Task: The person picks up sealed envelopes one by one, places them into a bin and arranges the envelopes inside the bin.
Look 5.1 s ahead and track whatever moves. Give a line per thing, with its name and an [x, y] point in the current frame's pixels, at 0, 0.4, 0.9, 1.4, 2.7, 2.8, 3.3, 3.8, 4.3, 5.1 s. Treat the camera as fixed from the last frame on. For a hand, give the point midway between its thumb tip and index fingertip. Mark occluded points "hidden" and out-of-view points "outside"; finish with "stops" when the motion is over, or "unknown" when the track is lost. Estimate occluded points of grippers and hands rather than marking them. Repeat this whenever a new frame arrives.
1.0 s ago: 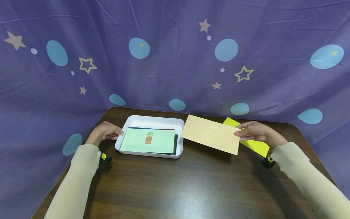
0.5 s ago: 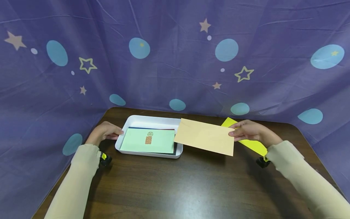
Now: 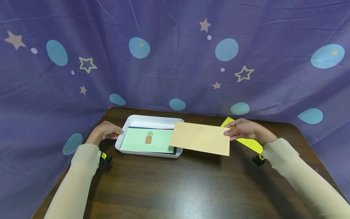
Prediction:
tan envelope: [201, 138] [197, 140] [195, 140] [193, 141] [179, 139] [178, 139] [174, 140] [170, 140] [165, 139] [160, 140]
right hand: [220, 133] [216, 132] [212, 133] [210, 133] [195, 130] [194, 130] [190, 130] [185, 129] [181, 129] [179, 131]

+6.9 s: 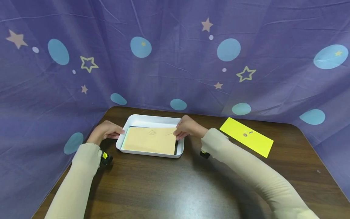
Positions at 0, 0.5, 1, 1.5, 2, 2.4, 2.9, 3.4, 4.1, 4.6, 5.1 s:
right hand: [171, 134] [171, 134] [170, 134] [170, 135] [170, 136] [171, 136] [171, 136] [171, 137] [172, 134] [179, 127] [199, 118]

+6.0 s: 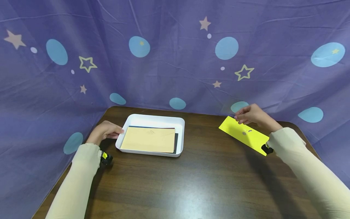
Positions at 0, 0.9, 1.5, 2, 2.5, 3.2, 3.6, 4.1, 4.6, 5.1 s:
right hand: [231, 117] [250, 128] [252, 135] [254, 138] [255, 138] [256, 139] [256, 140] [256, 139] [254, 142] [254, 142]

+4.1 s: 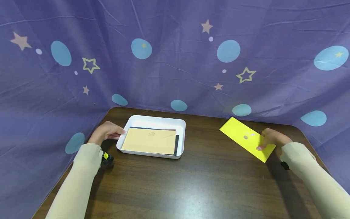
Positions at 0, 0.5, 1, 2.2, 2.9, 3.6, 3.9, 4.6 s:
yellow envelope: [248, 139] [246, 139] [245, 140] [244, 138] [244, 136] [236, 128] [229, 127] [213, 128]
right hand: [257, 142] [255, 145] [256, 145] [262, 143] [266, 140] [257, 133] [252, 130] [237, 126]

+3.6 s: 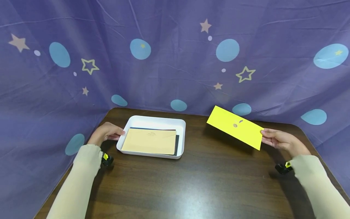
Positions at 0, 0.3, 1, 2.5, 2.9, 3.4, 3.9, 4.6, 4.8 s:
yellow envelope: [236, 127] [229, 126] [213, 128] [190, 133] [185, 133] [184, 133] [182, 134] [176, 136] [173, 136]
right hand: [258, 132] [252, 129] [237, 125] [211, 123] [205, 123] [203, 124] [199, 124] [193, 126] [189, 126]

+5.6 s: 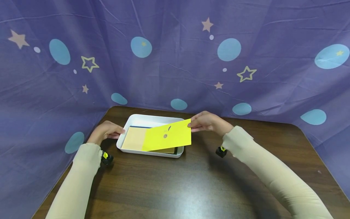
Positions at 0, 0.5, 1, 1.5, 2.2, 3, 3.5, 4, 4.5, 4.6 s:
yellow envelope: [167, 136] [165, 136] [161, 136] [159, 136] [154, 139] [149, 139] stops
right hand: [184, 125] [181, 125] [177, 127] [177, 128] [173, 131] [169, 132] stops

